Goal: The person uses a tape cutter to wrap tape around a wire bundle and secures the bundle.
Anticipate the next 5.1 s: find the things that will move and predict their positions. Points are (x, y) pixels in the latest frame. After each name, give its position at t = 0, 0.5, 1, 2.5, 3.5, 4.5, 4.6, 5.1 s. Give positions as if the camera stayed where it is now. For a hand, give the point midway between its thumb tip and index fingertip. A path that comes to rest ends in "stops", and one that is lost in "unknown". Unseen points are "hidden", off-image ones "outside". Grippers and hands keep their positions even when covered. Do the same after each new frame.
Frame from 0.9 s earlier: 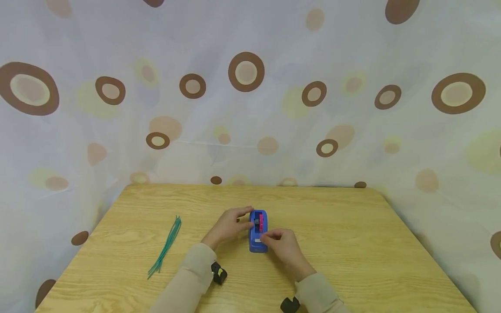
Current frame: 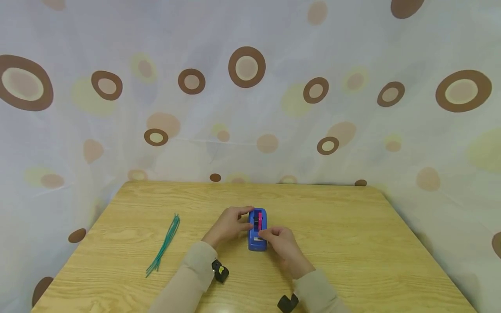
clear tape strip: (260, 231) (261, 235) (261, 240) (261, 255) stops
left hand: (260, 214) (260, 213) (260, 213) (260, 213) (248, 208) (201, 211) (196, 212) (179, 220)
right hand: (265, 230) (266, 235) (268, 240) (267, 258) stops

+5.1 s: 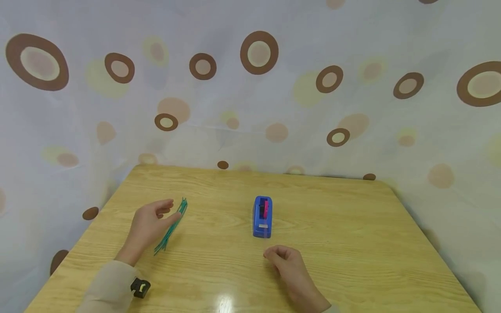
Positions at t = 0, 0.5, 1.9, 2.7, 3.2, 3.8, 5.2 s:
green wire bundle: (171, 228) (171, 228) (173, 229) (173, 229) (169, 229) (167, 224) (180, 221)
left hand: (187, 205) (184, 216) (181, 229) (182, 230) (181, 230) (181, 223) (191, 220)

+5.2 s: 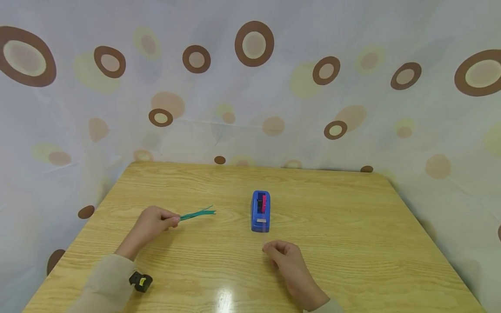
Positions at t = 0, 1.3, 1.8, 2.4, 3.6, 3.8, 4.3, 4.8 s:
green wire bundle: (177, 218) (219, 232) (231, 233) (245, 235) (260, 240) stops
left hand: (188, 217) (228, 230) (240, 231) (253, 233) (264, 238) (264, 239) stops

